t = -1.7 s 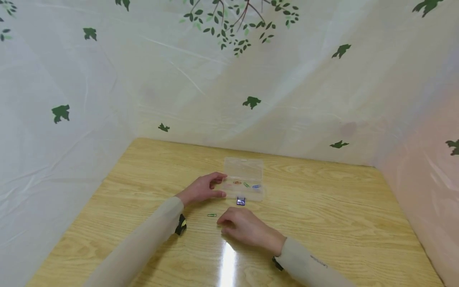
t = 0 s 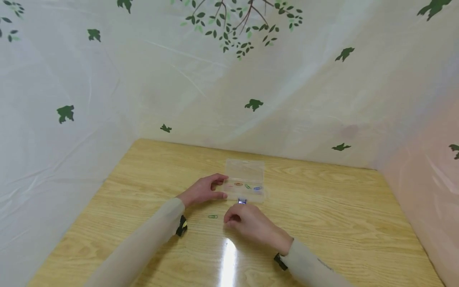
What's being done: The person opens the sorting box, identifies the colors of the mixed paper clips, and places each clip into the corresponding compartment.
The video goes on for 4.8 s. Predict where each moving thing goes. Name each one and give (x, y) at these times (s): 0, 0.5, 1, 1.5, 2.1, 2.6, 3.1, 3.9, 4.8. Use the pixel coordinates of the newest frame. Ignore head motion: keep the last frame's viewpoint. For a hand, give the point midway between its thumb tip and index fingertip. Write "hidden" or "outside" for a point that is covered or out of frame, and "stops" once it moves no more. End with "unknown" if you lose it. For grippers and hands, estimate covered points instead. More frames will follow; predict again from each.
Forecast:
pale paper clip: hidden (231, 214) (235, 197) (234, 188) (234, 188) hidden hidden hidden hidden
right hand: (227, 223) (231, 213) (235, 198) (235, 187) (235, 187) (235, 189) (245, 185) (260, 187) (260, 189)

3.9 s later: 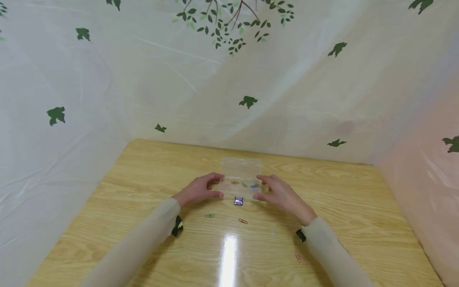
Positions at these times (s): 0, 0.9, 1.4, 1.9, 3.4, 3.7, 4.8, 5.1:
green paper clip: (209, 215) (209, 215) (209, 215) (209, 215) (211, 214) (216, 209) (235, 191) (240, 185)
left hand: (225, 185) (222, 183) (219, 199) (214, 208) (211, 214) (210, 213) (234, 191) (240, 186)

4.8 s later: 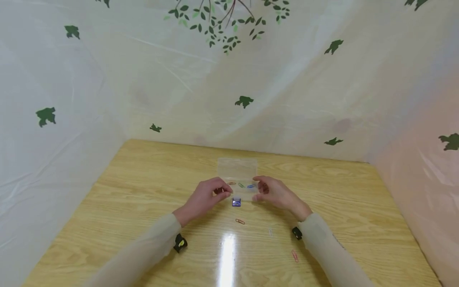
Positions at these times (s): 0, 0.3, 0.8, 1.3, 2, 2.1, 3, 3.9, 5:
green paper clip: (232, 193) (237, 186) (242, 182) (244, 182) hidden hidden (241, 187) stops
left hand: (231, 193) (237, 187) (242, 182) (246, 181) (246, 183) (245, 183) (248, 182) (247, 208) (244, 224)

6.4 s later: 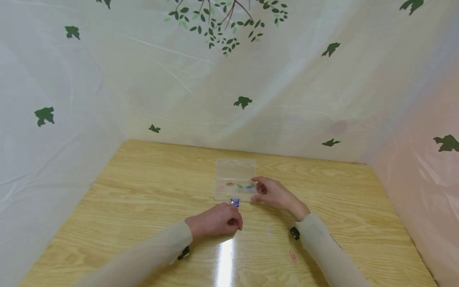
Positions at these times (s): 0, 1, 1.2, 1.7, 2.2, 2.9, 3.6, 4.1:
dark red paper clip: hidden (238, 224) (237, 219) (238, 193) (234, 184) (234, 183) hidden hidden
left hand: (239, 228) (239, 225) (237, 219) (237, 194) (235, 183) (236, 181) stops

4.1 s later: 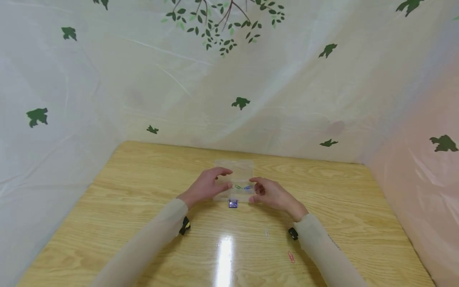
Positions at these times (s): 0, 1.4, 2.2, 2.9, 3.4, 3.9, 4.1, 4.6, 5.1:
white paper clip: (266, 232) (266, 232) (266, 232) (263, 235) (261, 237) hidden hidden hidden (249, 226)
left hand: (233, 179) (267, 228) (268, 237) (264, 238) (262, 239) (257, 240) (257, 240) (257, 241) (250, 224)

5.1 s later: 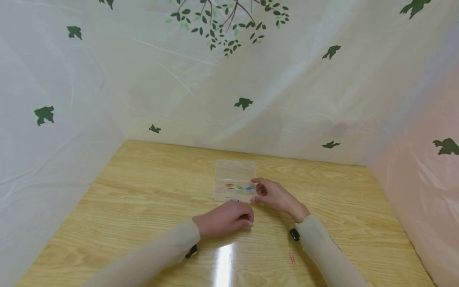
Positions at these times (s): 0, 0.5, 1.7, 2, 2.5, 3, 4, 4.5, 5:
white paper clip: (251, 226) (244, 208) (248, 194) (248, 194) (249, 195) hidden hidden hidden hidden
left hand: (252, 224) (245, 207) (249, 193) (248, 193) (248, 195) (240, 188) (221, 188) stops
right hand: (252, 190) (251, 190) (252, 190) (252, 190) (252, 190) (251, 190) (253, 190) (263, 186) (278, 206)

